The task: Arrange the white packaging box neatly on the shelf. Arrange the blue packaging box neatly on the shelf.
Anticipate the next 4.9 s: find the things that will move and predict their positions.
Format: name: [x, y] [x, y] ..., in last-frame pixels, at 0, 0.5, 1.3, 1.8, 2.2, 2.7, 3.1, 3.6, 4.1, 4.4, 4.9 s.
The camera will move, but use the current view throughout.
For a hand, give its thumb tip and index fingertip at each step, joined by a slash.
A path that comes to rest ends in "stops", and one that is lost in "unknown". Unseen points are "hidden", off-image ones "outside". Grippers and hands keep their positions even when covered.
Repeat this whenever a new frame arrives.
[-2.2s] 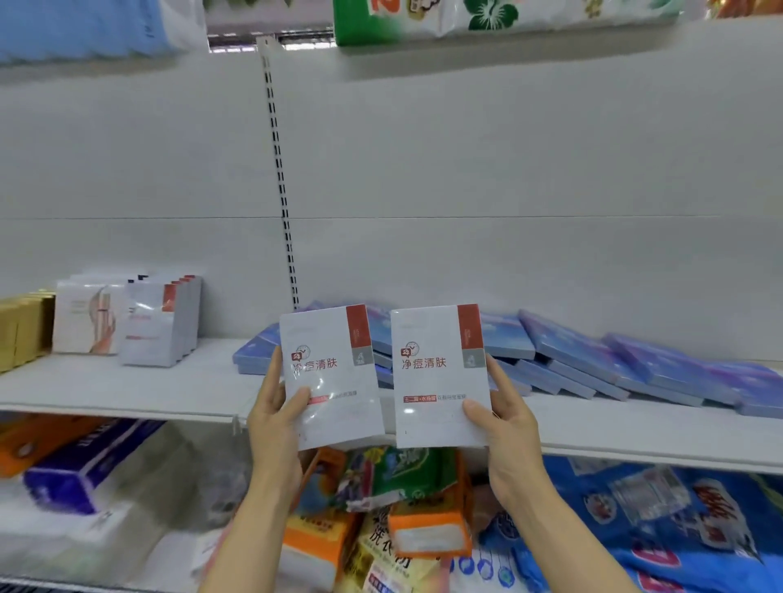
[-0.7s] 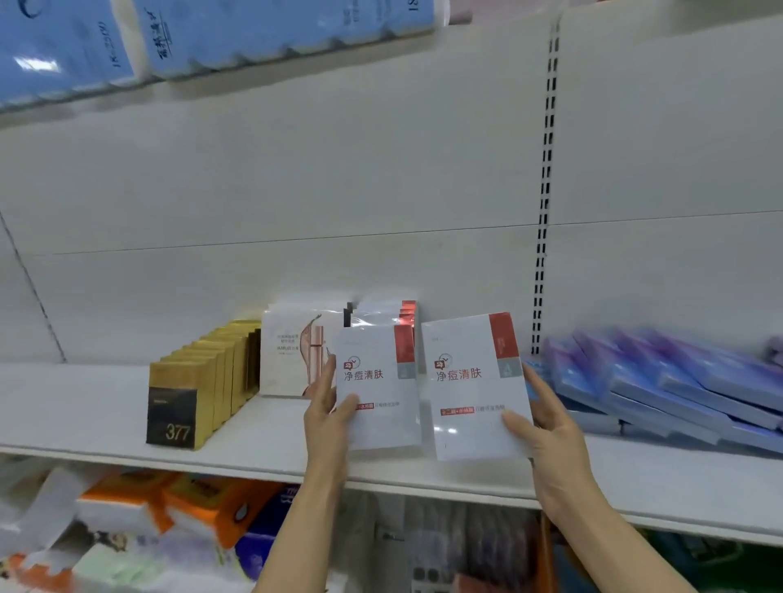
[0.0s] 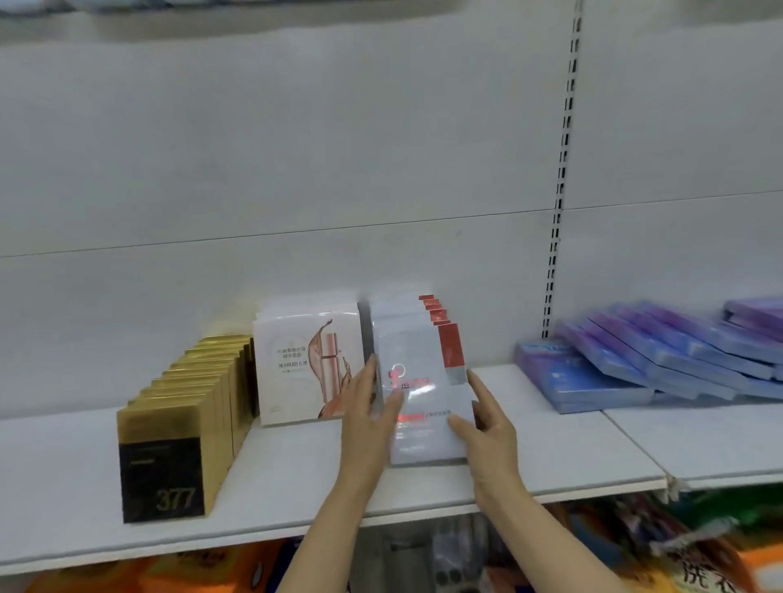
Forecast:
white box with red corner: [425, 394] [419, 385] [409, 388] stops
iridescent blue SYRINX box: hidden hidden hidden [582, 352] [582, 352] [582, 352] [582, 352] [661, 338] [671, 351] [603, 348] [616, 345]
iridescent blue SYRINX box: [716, 333] [716, 333] [716, 333] [716, 333] [716, 333] [716, 333] [716, 333] [716, 333] outside outside outside
left hand: [404, 385]/[377, 352] [421, 440]/[400, 369] [492, 403]/[476, 352] [611, 382]/[585, 343] [617, 346]/[559, 339] [646, 355]/[626, 376] [701, 349]/[669, 359] [754, 319]/[689, 342] [724, 335]/[723, 336] [678, 344]/[659, 345] [682, 356]/[665, 347]
right hand: [449, 410]/[466, 373] [441, 403]/[455, 360] [535, 406]/[553, 377] [670, 397]/[678, 362] [655, 409]/[649, 346] [704, 387]/[690, 343] [760, 387]/[742, 337] [780, 377]/[766, 337] outside outside outside

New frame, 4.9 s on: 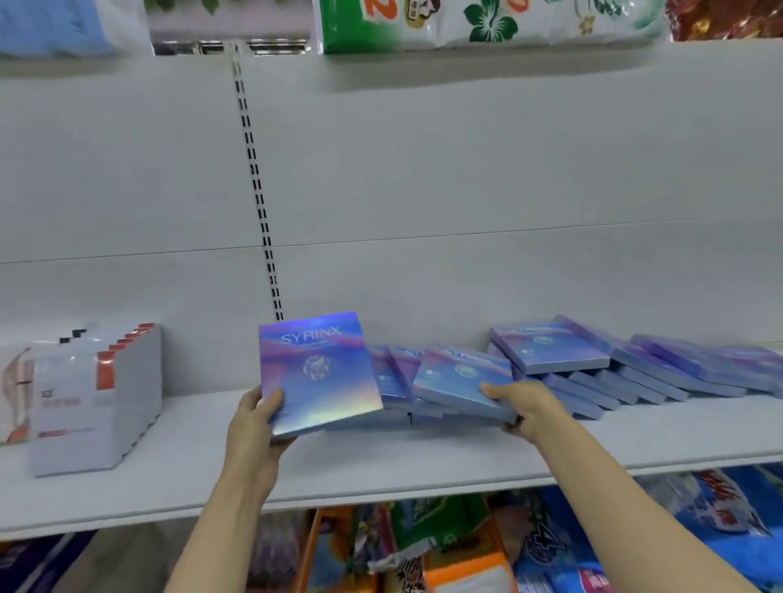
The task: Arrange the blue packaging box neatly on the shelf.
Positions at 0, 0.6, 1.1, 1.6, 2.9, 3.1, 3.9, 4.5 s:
iridescent blue SYRINX box: [318, 373] [242, 384] [190, 413] [222, 377] [199, 368] [198, 368] [192, 363] [192, 363]
iridescent blue SYRINX box: [465, 379] [381, 367] [290, 382] [282, 325] [282, 362] [284, 363] [266, 356] [266, 356]
iridescent blue SYRINX box: hidden hidden hidden hidden [387, 375] [387, 375] [387, 375] [413, 374]
left hand: [282, 388]/[280, 378] [186, 405]/[187, 393] [123, 432]/[126, 422] [176, 394]/[178, 384] [239, 404]/[242, 366] [237, 406]/[242, 368] [284, 389]/[290, 363] [400, 362]/[387, 340]
right hand: [476, 386]/[494, 389] [399, 396]/[424, 349] [297, 412]/[325, 366] [297, 352]/[311, 309] [299, 373]/[326, 340] [265, 406]/[290, 355] [319, 395]/[329, 356] [410, 416]/[432, 371]

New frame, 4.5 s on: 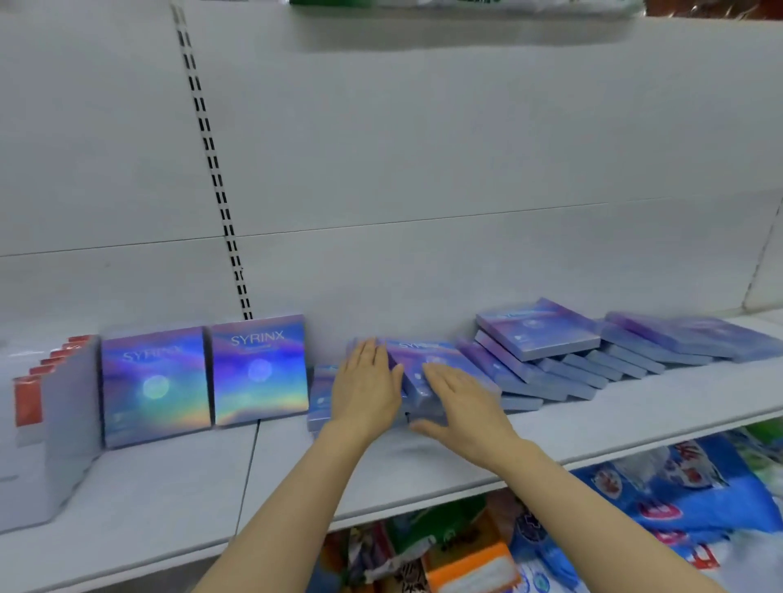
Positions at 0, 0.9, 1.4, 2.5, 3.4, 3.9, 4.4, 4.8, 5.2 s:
iridescent blue SYRINX box: [410, 370] [339, 320] [306, 344] [146, 440] [162, 401] [137, 394] [133, 396] [141, 388] [141, 388]
iridescent blue SYRINX box: [450, 369] [450, 369] [407, 396] [314, 409] [260, 378] [251, 380] [253, 375] stops
iridescent blue SYRINX box: hidden hidden hidden [427, 378] [427, 378] [427, 378] [427, 378] [427, 378] [409, 376]
left hand: [397, 359]/[378, 335] [301, 348]/[310, 330] [266, 373]/[266, 350] [59, 459]/[68, 435] [171, 422]/[136, 377] [201, 428]/[186, 378] [222, 437]/[225, 389] [283, 417]/[284, 378] [351, 428]/[353, 391]
right hand: [413, 416]/[430, 365] [428, 386]/[438, 347] [417, 467]/[408, 402] [354, 414]/[369, 367] [304, 381]/[312, 341] [279, 385]/[305, 345] [261, 450]/[265, 390] [340, 422]/[335, 376] [405, 435]/[384, 388]

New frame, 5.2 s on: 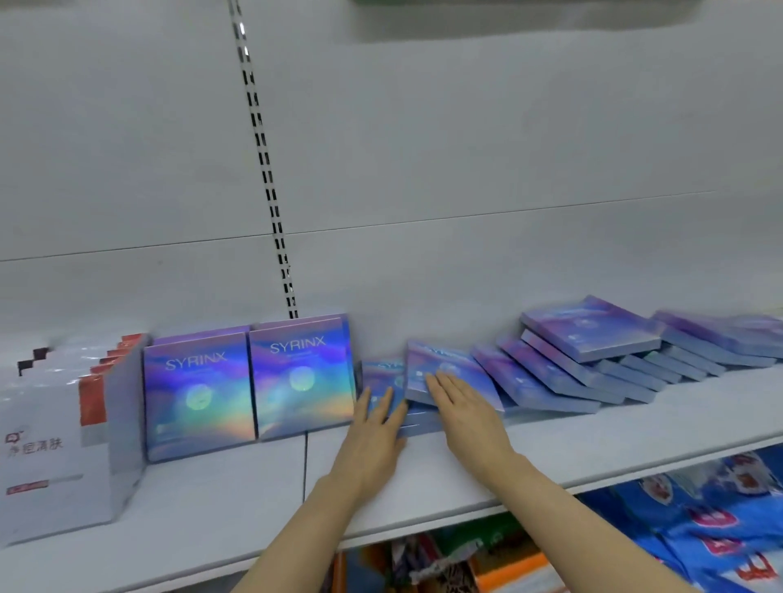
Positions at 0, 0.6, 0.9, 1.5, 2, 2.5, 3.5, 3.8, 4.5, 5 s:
iridescent blue SYRINX box: [450, 375] [474, 381] [480, 384] [492, 383] [578, 415] [592, 416] [350, 432] [346, 433] [309, 388] [298, 390]
iridescent blue SYRINX box: [384, 381] [384, 381] [384, 381] [422, 385] [454, 389] [431, 381] [226, 431] [229, 420] [208, 403] [197, 409]
left hand: [401, 429]/[401, 391] [450, 427]/[452, 394] [469, 373]/[459, 398] [450, 369]/[463, 387] [476, 400]/[406, 369] [402, 394]/[391, 363] [181, 434]/[135, 389] [225, 440]/[162, 384] [253, 441]/[233, 389] [283, 452]/[278, 396]
right hand: [457, 437]/[434, 389] [521, 423]/[496, 391] [515, 429]/[490, 401] [537, 403]/[541, 375] [633, 440]/[652, 406] [652, 442]/[671, 404] [383, 451]/[399, 405] [377, 450]/[392, 406] [335, 396]/[355, 360] [308, 446]/[323, 379]

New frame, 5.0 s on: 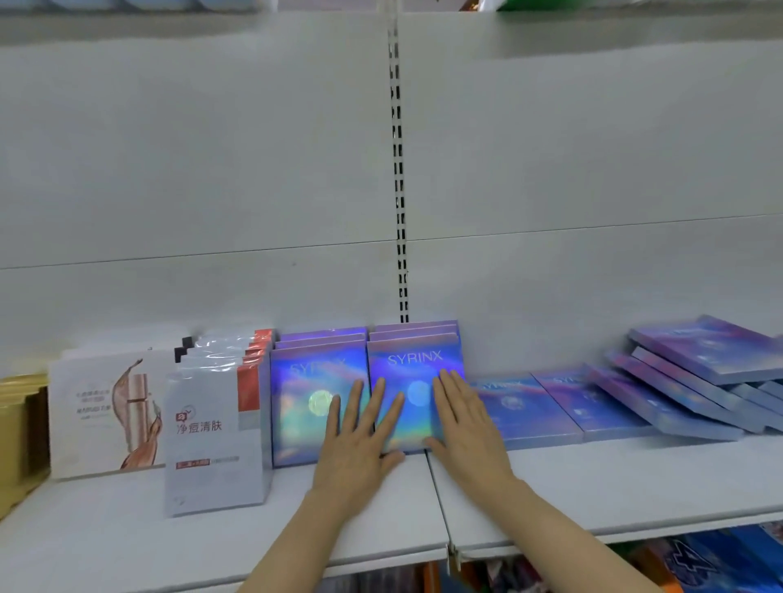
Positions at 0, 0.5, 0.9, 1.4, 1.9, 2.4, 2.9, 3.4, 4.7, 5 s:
iridescent blue SYRINX box: [661, 405] [661, 405] [661, 405] [653, 401] [583, 351] [504, 336] [523, 363] [471, 412] [337, 440] [333, 420]
iridescent blue SYRINX box: [524, 411] [524, 411] [524, 411] [524, 411] [524, 411] [535, 412] [591, 486] [587, 493] [483, 438] [471, 424]
left hand: [400, 453]/[394, 397] [384, 437]/[363, 388] [509, 424]/[494, 376] [646, 396]/[629, 402] [549, 347]/[536, 342] [462, 360]/[468, 336] [478, 394]/[487, 363] [424, 440]/[416, 414] [304, 456]/[268, 397] [316, 444]/[284, 385]
right hand: [424, 449]/[438, 384] [425, 456]/[434, 398] [542, 444]/[551, 395] [707, 455]/[710, 400] [698, 444]/[681, 411] [557, 461]/[529, 413] [598, 534]/[607, 543] [589, 517]/[628, 468] [524, 484]/[534, 419] [513, 466]/[521, 404]

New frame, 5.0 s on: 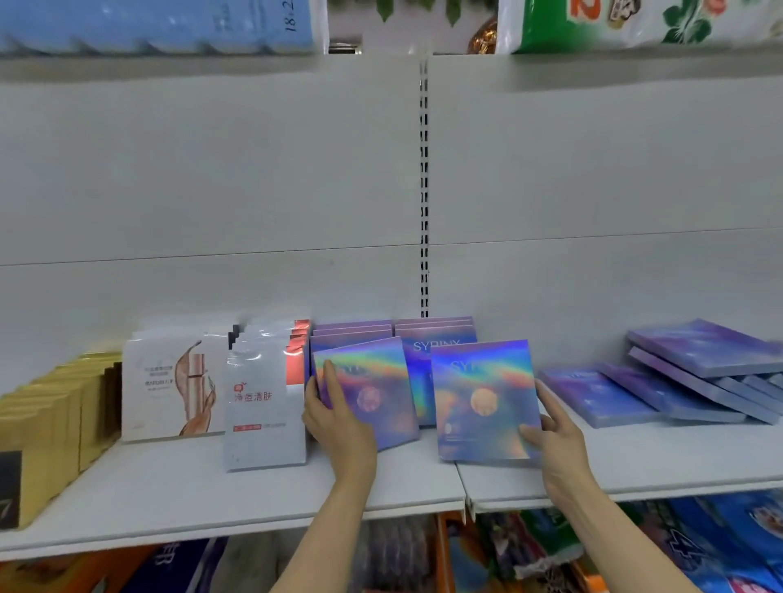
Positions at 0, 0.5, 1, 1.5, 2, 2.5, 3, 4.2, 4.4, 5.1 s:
iridescent blue SYRINX box: [485, 401] [459, 381] [445, 383] [452, 379] stops
iridescent blue SYRINX box: [596, 395] [596, 395] [596, 395] [596, 395] [596, 395] [588, 393] [584, 410] [594, 399] [574, 403] [432, 430]
iridescent blue SYRINX box: [707, 347] [707, 347] [707, 347] [707, 347] [707, 347] [707, 347] [698, 351] [714, 366] [703, 381] [580, 415]
left hand: [349, 417]/[325, 364] [396, 412]/[369, 367] [393, 416]/[371, 370] [468, 404]/[453, 359] [628, 412]/[601, 376] [610, 390]/[571, 370] [601, 415]/[564, 388] [570, 398]/[546, 361] [551, 408]/[522, 369] [395, 429]/[370, 384]
right hand: [520, 436]/[528, 385] [488, 404]/[485, 360] [438, 417]/[445, 372] [532, 393]/[543, 370] [712, 415]/[716, 394] [753, 394]/[757, 370] [757, 376]/[728, 356] [767, 384]/[770, 346] [762, 403]/[765, 357] [627, 444]/[638, 391]

